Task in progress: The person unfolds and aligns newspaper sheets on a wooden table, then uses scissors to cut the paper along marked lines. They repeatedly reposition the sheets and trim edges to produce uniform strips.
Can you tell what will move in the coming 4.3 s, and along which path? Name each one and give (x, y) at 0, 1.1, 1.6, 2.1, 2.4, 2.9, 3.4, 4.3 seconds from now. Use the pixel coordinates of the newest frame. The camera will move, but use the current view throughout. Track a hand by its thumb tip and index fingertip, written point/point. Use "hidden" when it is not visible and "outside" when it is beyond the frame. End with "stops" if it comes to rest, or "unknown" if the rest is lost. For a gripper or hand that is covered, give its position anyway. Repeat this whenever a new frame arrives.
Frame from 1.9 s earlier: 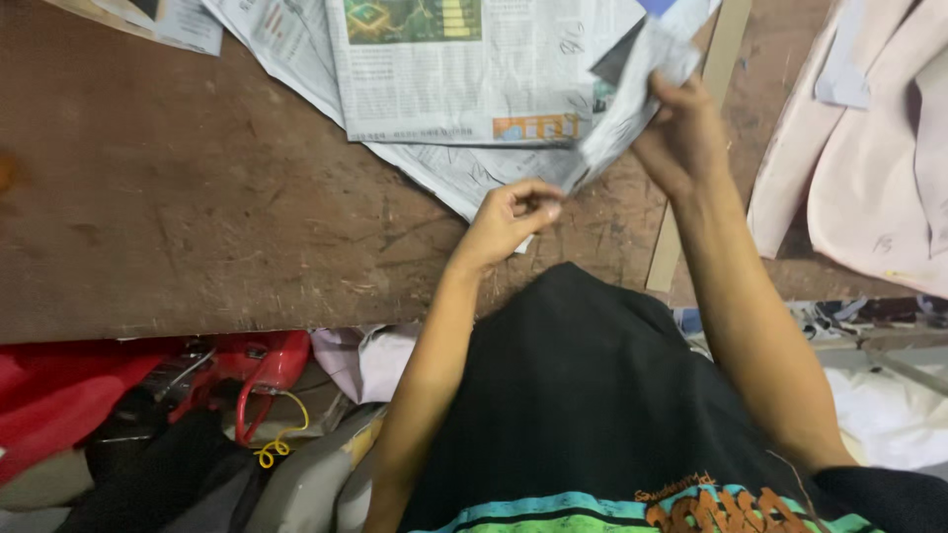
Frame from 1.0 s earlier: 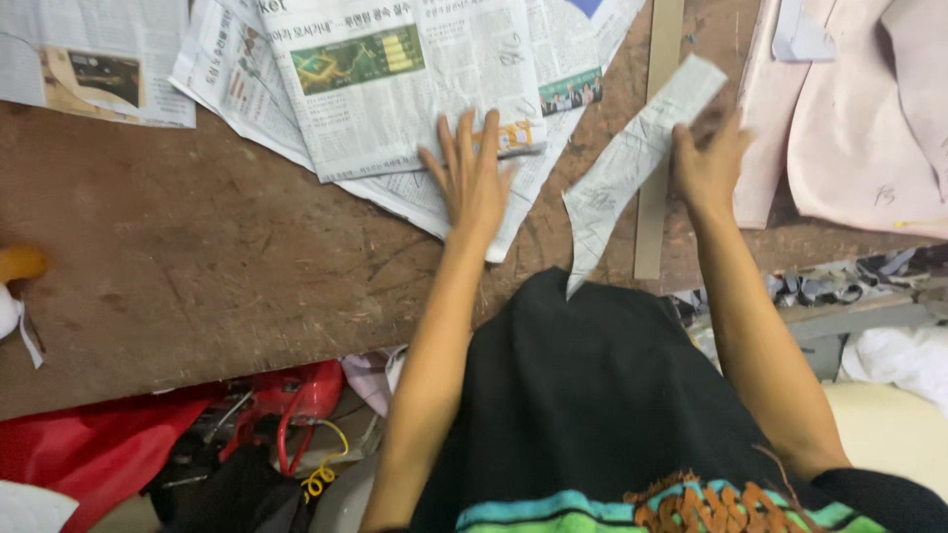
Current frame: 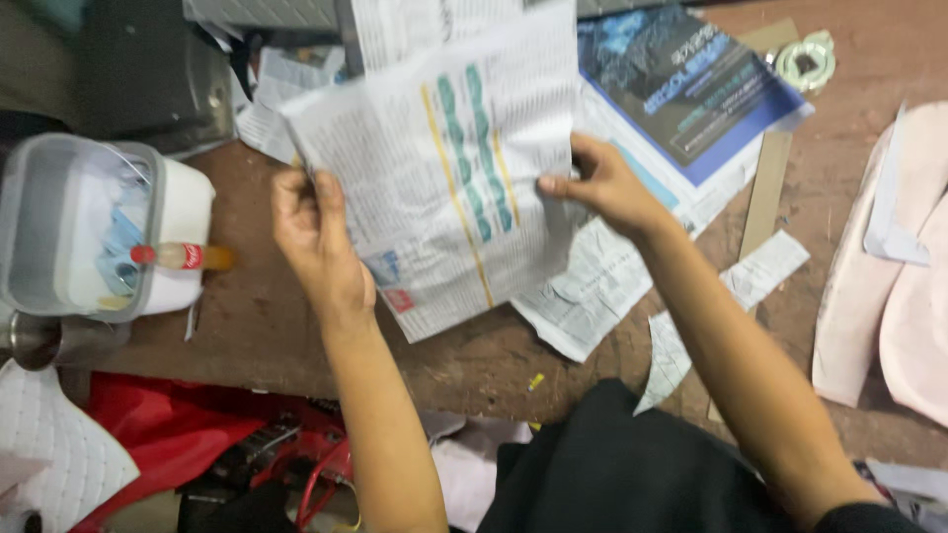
folded newspaper with green and yellow graphic: (444, 178) (379, 309) (354, 300) (300, 279) (286, 275) (242, 265) (313, 307) (313, 307)
newspaper piece with pavilion photo: (304, 89) (304, 89) (304, 89) (304, 89) (304, 89) (304, 89) (312, 79) (340, 201)
large newspaper sheet with marked lines: (652, 148) (652, 148) (595, 139) (585, 148) (558, 156) (612, 193) stops
left hand: (337, 172)/(326, 166) (357, 325)/(303, 302) (391, 288)/(357, 275) (382, 293)/(354, 270) (386, 318)/(370, 288) (300, 214)/(320, 209) (351, 130)/(318, 137) (375, 320)/(345, 314)
right hand: (541, 187)/(534, 147) (579, 288)/(582, 255) (565, 337)/(543, 298) (467, 293)/(454, 254) (403, 183)/(395, 160) (364, 225)/(357, 219) (449, 303)/(447, 289) (479, 170)/(484, 175)

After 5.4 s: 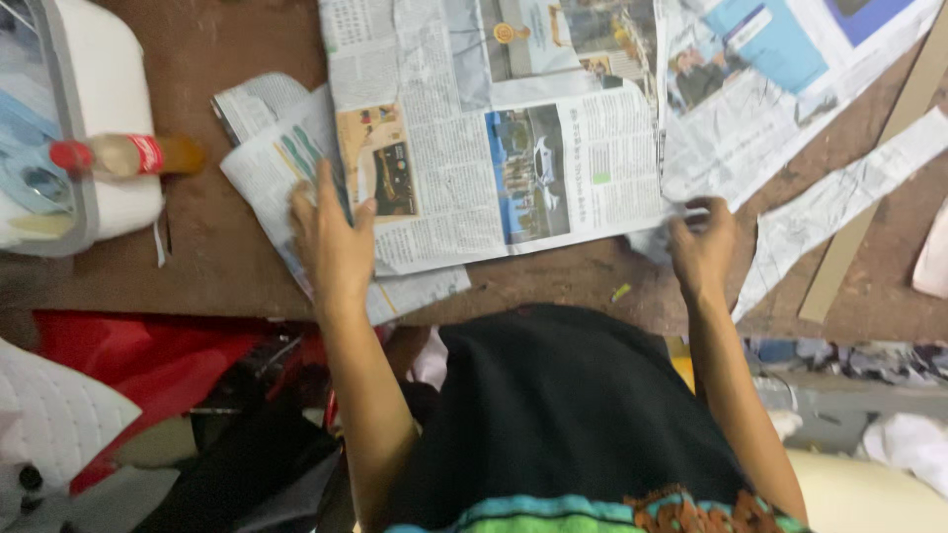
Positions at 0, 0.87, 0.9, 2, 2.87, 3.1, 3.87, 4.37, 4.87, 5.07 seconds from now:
folded newspaper with green and yellow graphic: (289, 170) (289, 170) (289, 170) (289, 170) (289, 170) (289, 170) (289, 170) (289, 170) (207, 92) (217, 92)
newspaper piece with pavilion photo: (496, 133) (553, 73) (549, 69) (523, 63) outside (396, 35) (345, 203) (324, 191) (293, 189) (309, 189)
left hand: (370, 209)/(319, 164) outside outside outside (203, 22)/outside (150, 41)/outside (346, 70)/(348, 34) (418, 213)/(389, 178) (416, 223)/(385, 192) (414, 224)/(381, 191)
right hand: (673, 218)/(687, 208) (524, 220)/(518, 217) (524, 220)/(518, 216) (562, 216)/(557, 219) (657, 106)/(696, 43) (602, 159)/(658, 33) (463, 264)/(460, 257) (459, 246)/(476, 222) (432, 227)/(430, 195) (494, 231)/(491, 201)

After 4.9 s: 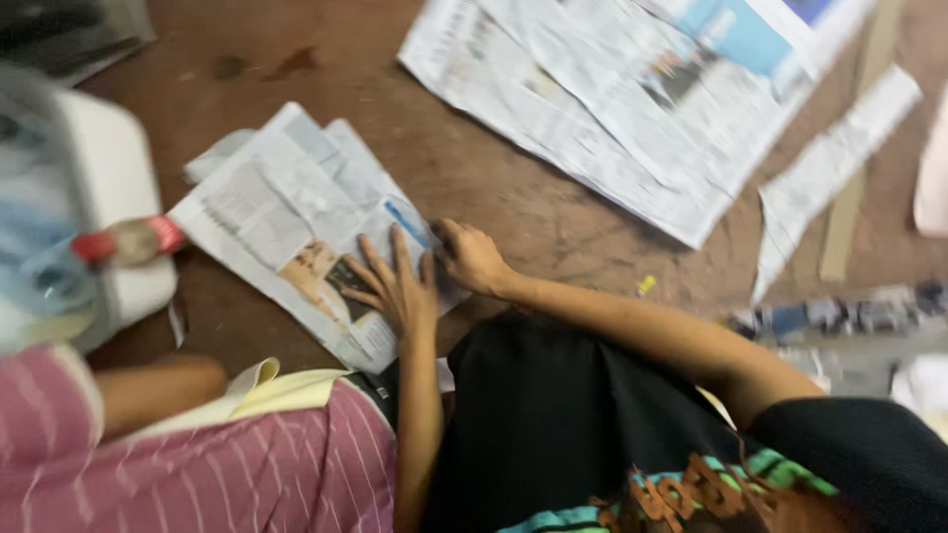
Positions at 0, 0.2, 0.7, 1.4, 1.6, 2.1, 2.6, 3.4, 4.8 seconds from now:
large newspaper sheet with marked lines: (652, 81) (652, 81) (652, 81) (707, 41) (714, 37) (783, 67) (806, 55) (658, 42) (658, 42)
rounded newspaper piece with blue-green picture: (615, 74) (615, 74) (615, 74) (615, 74) (615, 74) (615, 74) (615, 74) (626, 112) (390, 209)
left hand: (430, 252)/(395, 227) (428, 253)/(391, 227) (613, 206)/(573, 173) (596, 233)/(585, 211) (578, 230)/(572, 205) (568, 194)/(509, 193) (542, 212)/(487, 210) (543, 218)/(495, 198) (423, 226)/(390, 195)
right hand: (446, 253)/(439, 223) (508, 246)/(501, 217) (704, 163)/(756, 115) outside (804, 71)/(786, 65) outside outside (724, 93)/(727, 79) (471, 193)/(465, 190)

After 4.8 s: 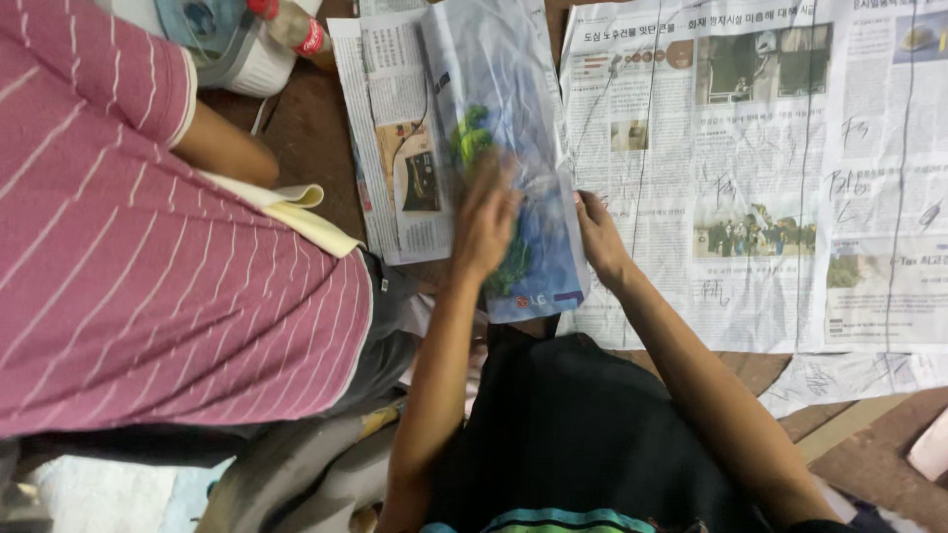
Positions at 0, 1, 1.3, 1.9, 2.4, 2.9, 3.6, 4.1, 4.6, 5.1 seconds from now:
narrow newspaper pattern strip: (852, 378) (852, 378) (852, 378) (852, 378) (876, 399) (892, 418) (765, 320) (510, 182) (471, 129) (499, 157)
large newspaper sheet with marked lines: (770, 178) (770, 178) (770, 178) (715, 234) (706, 232) (814, 225) (814, 225) (814, 225) (814, 225) (813, 189)
rounded newspaper piece with blue-green picture: (504, 163) (428, 141) (421, 135) (420, 148) stops
left hand: (524, 195)/(517, 151) (388, 125)/(350, 87) (458, 136)/(437, 96) (585, 192)/(559, 146) (611, 238)/(616, 201) (895, 419)/(873, 333) (745, 242)/(768, 178) (504, 147)/(467, 82) (463, 98)/(445, 56) (657, 268)/(666, 228)
right hand: (574, 197)/(567, 192) (501, 242)/(518, 205) (482, 245)/(497, 212) (688, 343)/(703, 325) (797, 396)/(838, 395) (806, 480)/(819, 447) (773, 399)/(758, 400) (641, 380)/(622, 359) (672, 353)/(664, 344) (726, 386)/(726, 377)

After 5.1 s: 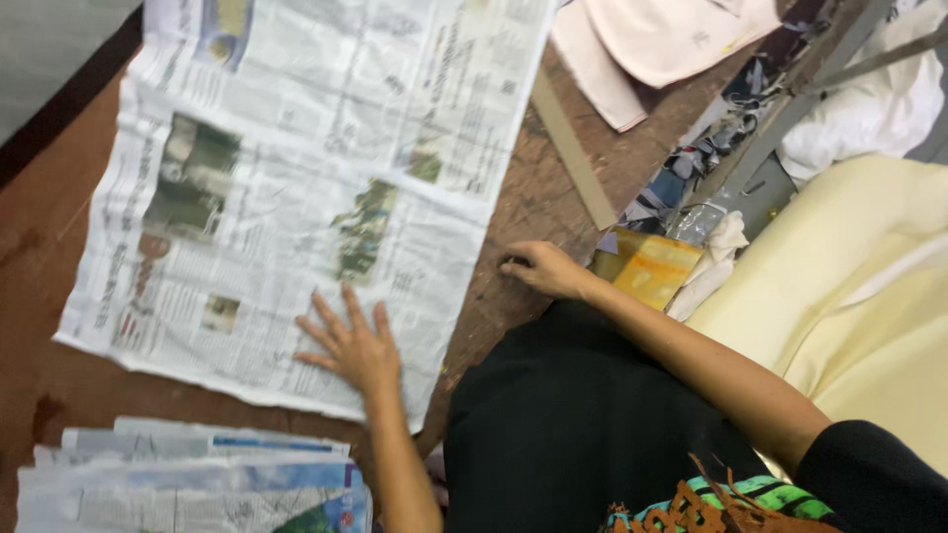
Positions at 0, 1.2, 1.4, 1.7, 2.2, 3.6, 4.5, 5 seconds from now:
large newspaper sheet with marked lines: (318, 178) (412, 49) (408, 32) (408, 62) (381, 54) (327, 96) (417, 116) (463, 42)
left hand: (379, 303)/(345, 283) (539, 217)/(516, 193) (498, 156)/(471, 134) (392, 142)/(349, 135) (316, 147)/(268, 140) (138, 219)/(77, 233) (480, 143)/(420, 137) (487, 141)/(488, 142)
right hand: (505, 268)/(501, 261) outside outside outside outside outside (604, 59)/(601, 62) (581, 87)/(562, 62)

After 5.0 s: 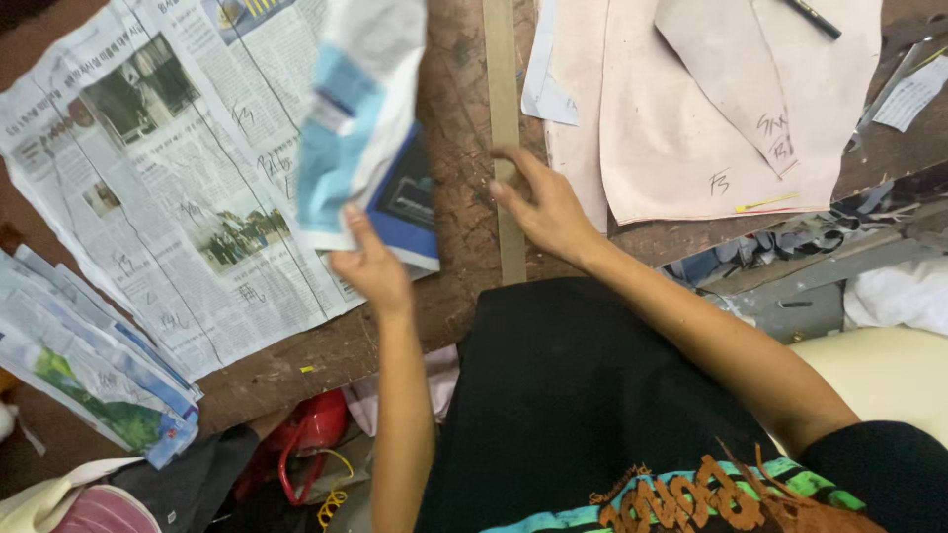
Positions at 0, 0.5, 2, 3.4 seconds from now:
large newspaper sheet with marked lines: (222, 178) (222, 100) (454, 75) (454, 75)
stack of pale pink fabric pieces: (718, 104) (702, 79) (670, 30) outside
black tailor's scissors: hidden hidden (808, 55) (840, 44)
left hand: (352, 211)/(370, 205) (253, 240)/(240, 229) (592, 217)/(605, 172) (668, 179)/(639, 131)
right hand: (493, 192)/(495, 152) (562, 143)/(563, 111) (738, 107)/(744, 68) (835, 68)/(825, 57)

